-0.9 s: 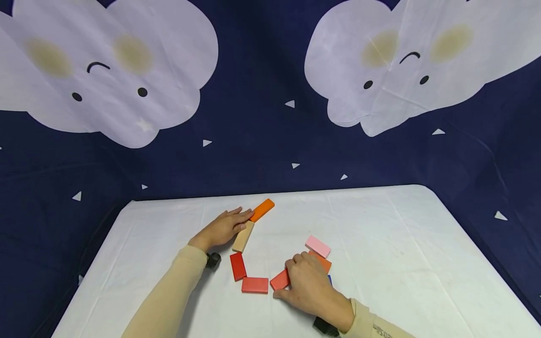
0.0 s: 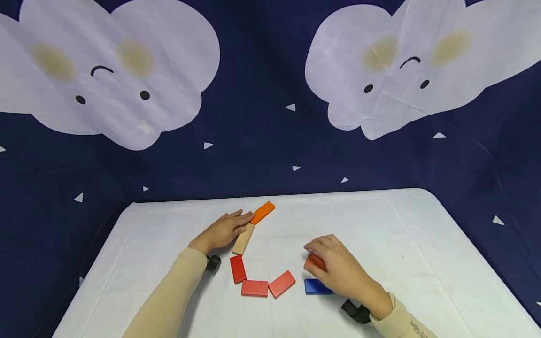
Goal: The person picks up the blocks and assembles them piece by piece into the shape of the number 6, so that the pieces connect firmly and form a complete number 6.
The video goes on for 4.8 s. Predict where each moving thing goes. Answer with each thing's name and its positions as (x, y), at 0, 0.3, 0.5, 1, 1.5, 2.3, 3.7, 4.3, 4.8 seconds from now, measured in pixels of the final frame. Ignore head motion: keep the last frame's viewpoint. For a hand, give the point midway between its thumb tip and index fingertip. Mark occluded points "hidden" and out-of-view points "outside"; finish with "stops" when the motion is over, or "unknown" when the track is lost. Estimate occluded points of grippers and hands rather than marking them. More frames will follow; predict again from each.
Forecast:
light pink block: (318, 248) (318, 248) (318, 248) (317, 249) (315, 248) (314, 244) (296, 254) (296, 258) (296, 261)
right hand: (305, 258) (314, 250) (318, 246) (318, 247) (316, 246) (315, 244) (294, 254) (294, 260) (293, 264)

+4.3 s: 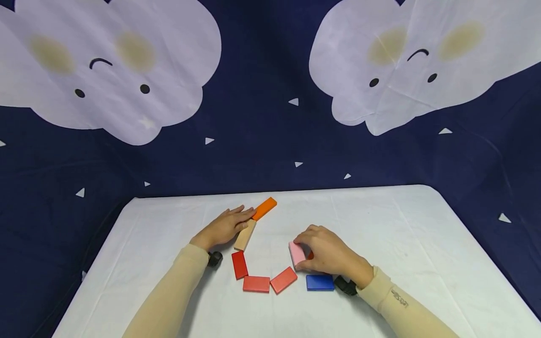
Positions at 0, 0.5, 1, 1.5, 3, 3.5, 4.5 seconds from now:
dark orange block: (310, 256) (310, 256) (310, 256) (318, 260) (327, 251) (327, 249) (307, 227)
right hand: (296, 257) (294, 261) (297, 260) (310, 259) (328, 247) (327, 250) (307, 229)

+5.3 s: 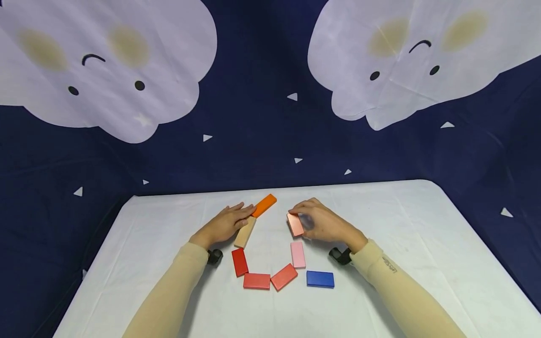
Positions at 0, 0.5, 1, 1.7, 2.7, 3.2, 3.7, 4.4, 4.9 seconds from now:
dark orange block: (295, 223) (292, 228) (290, 229) (286, 232) stops
right hand: (297, 224) (294, 226) (293, 227) (290, 229) (292, 229) (311, 240) (319, 260) (316, 278) (321, 286)

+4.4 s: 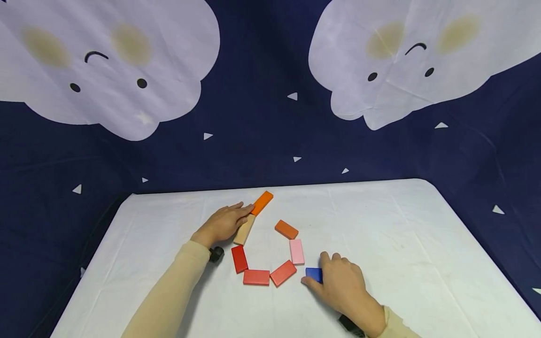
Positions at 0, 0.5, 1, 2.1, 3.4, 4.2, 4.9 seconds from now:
blue block: (315, 275) (319, 275) (316, 264) (277, 238) (254, 243) stops
right hand: (315, 274) (320, 282) (316, 266) (277, 241) (256, 248) (274, 224) (288, 228)

